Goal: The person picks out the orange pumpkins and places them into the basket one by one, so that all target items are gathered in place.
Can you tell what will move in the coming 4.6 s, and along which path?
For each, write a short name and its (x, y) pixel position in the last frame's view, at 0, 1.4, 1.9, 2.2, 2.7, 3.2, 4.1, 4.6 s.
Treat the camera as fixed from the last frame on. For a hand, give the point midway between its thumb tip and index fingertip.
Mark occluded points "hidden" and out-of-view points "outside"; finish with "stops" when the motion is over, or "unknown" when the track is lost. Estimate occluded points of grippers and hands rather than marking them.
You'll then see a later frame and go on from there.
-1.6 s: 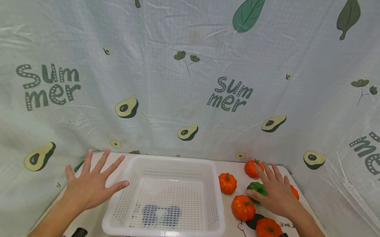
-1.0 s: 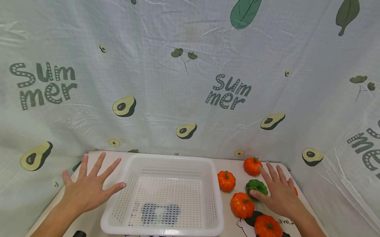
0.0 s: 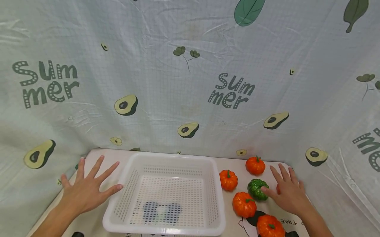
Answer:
small orange pumpkin: (292, 191) (292, 191) (292, 191) (287, 189) (288, 190) (290, 188) (279, 178) (268, 175)
right hand: (263, 178) (286, 185) (285, 188) (286, 187) (288, 189) (289, 186) (277, 178) (264, 175)

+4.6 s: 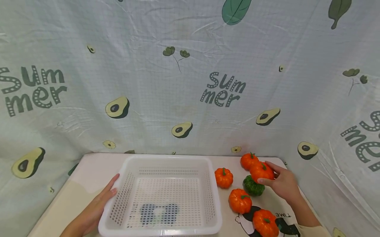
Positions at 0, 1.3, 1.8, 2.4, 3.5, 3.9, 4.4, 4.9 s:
small orange pumpkin: (261, 172) (230, 169) (220, 170) (211, 171) (196, 170) (191, 170) (183, 172) (176, 173)
right hand: (258, 171) (226, 168) (217, 168) (207, 170) (193, 169) (187, 170) (179, 171) (172, 172)

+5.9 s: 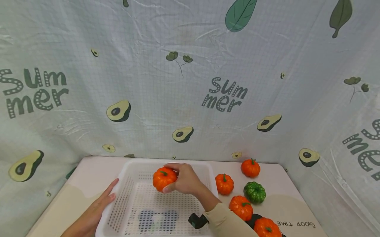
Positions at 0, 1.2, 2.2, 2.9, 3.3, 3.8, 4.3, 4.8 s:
small orange pumpkin: (164, 180) (155, 180) (150, 179) (146, 180) stops
right hand: (160, 179) (151, 180) (146, 179) (142, 180) stops

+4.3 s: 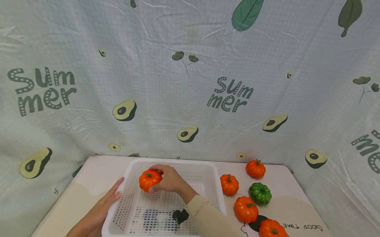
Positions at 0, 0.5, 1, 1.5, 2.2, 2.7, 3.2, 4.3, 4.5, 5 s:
small orange pumpkin: (150, 180) (150, 181) (150, 183) (151, 183) (151, 185) (150, 186) stops
right hand: (146, 180) (147, 181) (147, 183) (147, 184) (147, 185) (147, 186) (147, 186) (170, 166) (178, 162) (198, 154)

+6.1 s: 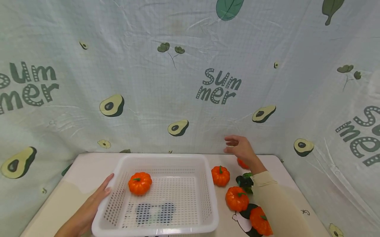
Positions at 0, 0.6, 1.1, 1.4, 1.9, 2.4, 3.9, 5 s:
small orange pumpkin: (243, 163) (243, 163) (243, 163) (243, 163) (243, 163) (246, 159) (242, 156) (229, 155)
right hand: (222, 144) (230, 144) (236, 146) (242, 148) (251, 156) (248, 159) (242, 156) (230, 154)

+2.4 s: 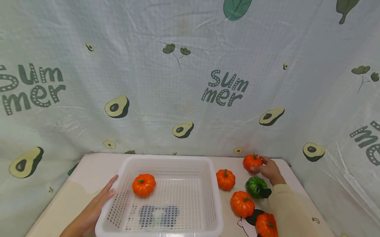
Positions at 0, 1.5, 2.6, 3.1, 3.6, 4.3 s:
small orange pumpkin: (253, 163) (249, 160) (235, 160) (225, 160) (221, 161) (214, 163)
right hand: (254, 162) (249, 160) (236, 157) (226, 158) (222, 159) (216, 161)

